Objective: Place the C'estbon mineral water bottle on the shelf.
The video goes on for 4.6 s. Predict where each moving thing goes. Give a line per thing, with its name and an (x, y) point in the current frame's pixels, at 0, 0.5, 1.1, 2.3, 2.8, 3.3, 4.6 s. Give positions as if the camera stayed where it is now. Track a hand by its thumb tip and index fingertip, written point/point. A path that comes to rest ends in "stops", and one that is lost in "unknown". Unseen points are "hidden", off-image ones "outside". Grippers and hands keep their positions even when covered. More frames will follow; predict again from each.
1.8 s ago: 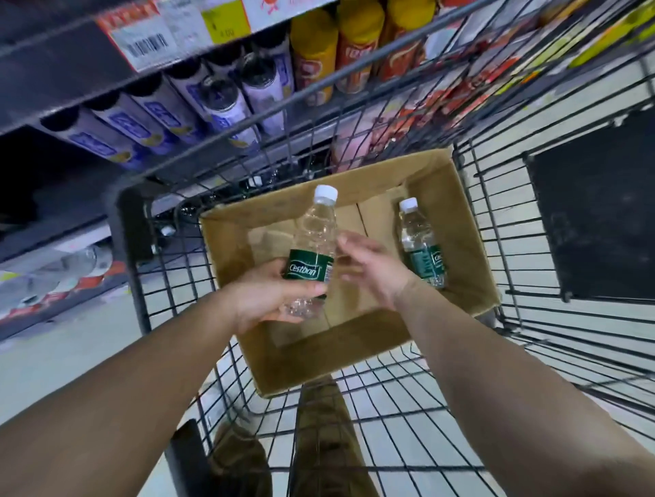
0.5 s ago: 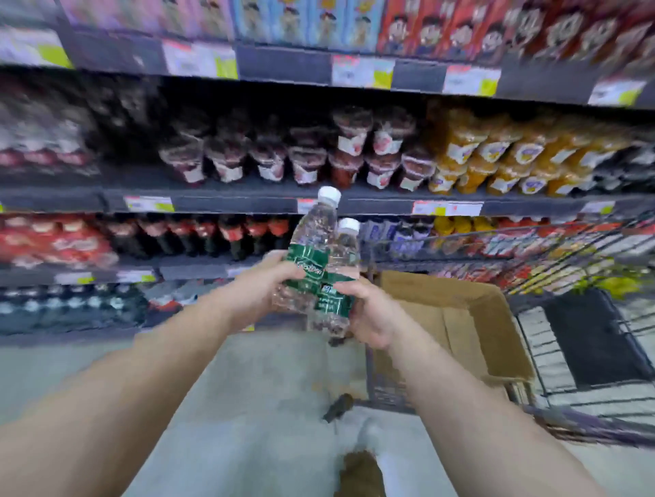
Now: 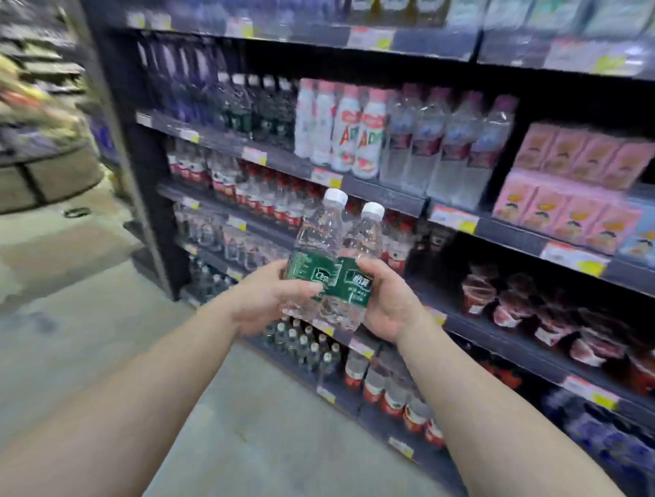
C'estbon water bottle with green label: (315, 256) (222, 169) (217, 121) (215, 121) (228, 115) (252, 121) (273, 119)
C'estbon water bottle with green label: (355, 268) (253, 162) (264, 115) (265, 117) (258, 115) stops
left hand: (320, 296)/(322, 281) (240, 179)/(223, 175) (227, 134)/(228, 133) (221, 139)/(223, 131) (224, 126)/(246, 130) (250, 150)/(253, 124) (231, 140)/(231, 132)
right hand: (350, 265)/(331, 267) (247, 155)/(241, 161) (251, 103)/(279, 105) (250, 136)/(274, 131) (224, 114)/(237, 125) (249, 123)/(260, 128) (264, 130)/(290, 120)

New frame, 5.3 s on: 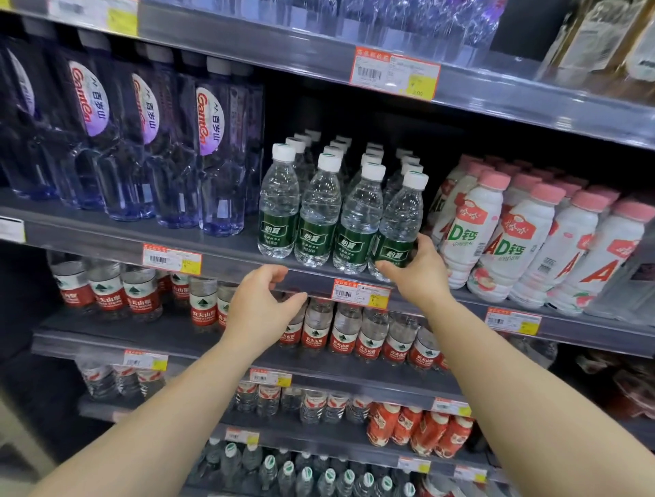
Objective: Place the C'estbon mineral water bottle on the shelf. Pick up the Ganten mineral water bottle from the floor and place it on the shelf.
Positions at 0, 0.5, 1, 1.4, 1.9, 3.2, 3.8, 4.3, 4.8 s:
left hand: (302, 291)/(285, 265) (303, 301)/(274, 264) (441, 429)/(399, 354) outside/(291, 433) unknown
right hand: (379, 260)/(410, 234) (384, 275)/(419, 246) (468, 402)/(483, 340) (398, 482)/(413, 394) unknown

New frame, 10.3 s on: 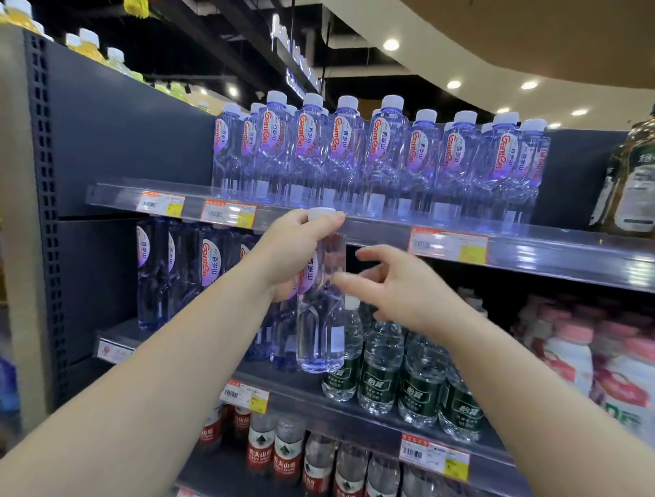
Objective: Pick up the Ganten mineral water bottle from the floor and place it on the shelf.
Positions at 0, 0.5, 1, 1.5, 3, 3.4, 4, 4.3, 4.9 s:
Ganten bluish water bottle: (321, 294) (426, 176) (441, 155) (433, 157) (425, 156) stops
left hand: (351, 209)/(342, 216) (366, 181)/(366, 194) (355, 243)/(356, 247) (354, 246)/(354, 249) (198, 475)/(185, 382) unknown
right hand: (330, 277)/(349, 254) (392, 210)/(401, 199) (410, 177)/(444, 175) (421, 180)/(448, 159) (234, 432)/(279, 352) outside unknown

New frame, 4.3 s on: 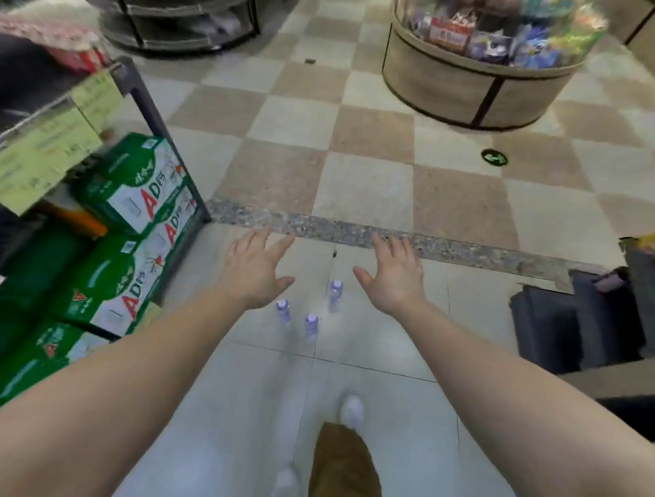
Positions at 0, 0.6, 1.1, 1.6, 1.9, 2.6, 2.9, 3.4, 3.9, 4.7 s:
Ganten bluish water bottle: (283, 312) (283, 312) (283, 312) (286, 310) (289, 308) (413, 240) outside hidden hidden hidden
Ganten bluish water bottle: (312, 326) (312, 326) (312, 326) (311, 323) (318, 314) (462, 241) outside hidden hidden hidden
left hand: (295, 273)/(289, 230) (279, 276)/(274, 251) (278, 296)/(279, 276) (283, 315)/(287, 301) (291, 307)/(292, 298) (464, 196)/(467, 199) outside unknown
right hand: (357, 263)/(377, 229) (319, 274)/(329, 255) (305, 309)/(318, 293) (311, 326)/(311, 314) (315, 315)/(320, 304) (461, 231)/(471, 229) outside unknown

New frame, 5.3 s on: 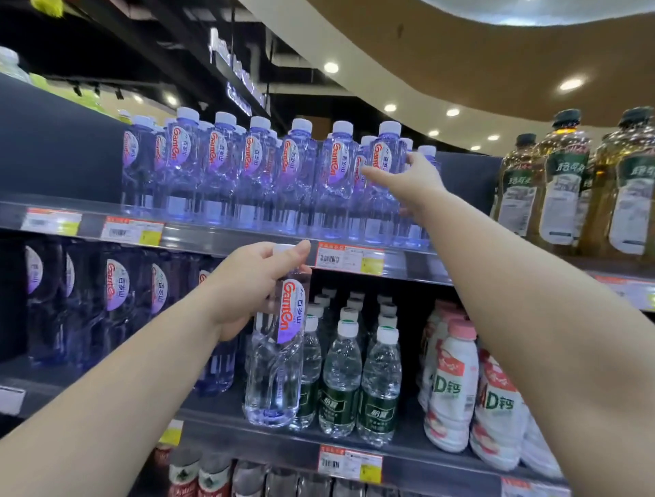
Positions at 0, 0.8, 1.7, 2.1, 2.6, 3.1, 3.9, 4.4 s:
Ganten bluish water bottle: (277, 341) (303, 335) (432, 161) (409, 186) (409, 185) (409, 186) hidden hidden
left hand: (309, 241)/(310, 263) (330, 239)/(332, 260) (373, 252)/(362, 241) (365, 270)/(355, 254) (366, 269)/(354, 247) (355, 280)/(342, 253) unknown
right hand: (363, 168)/(389, 166) (361, 193)/(391, 184) (419, 173)/(421, 179) (394, 192)/(419, 193) (393, 210)/(416, 193) (386, 208)/(402, 201) outside unknown

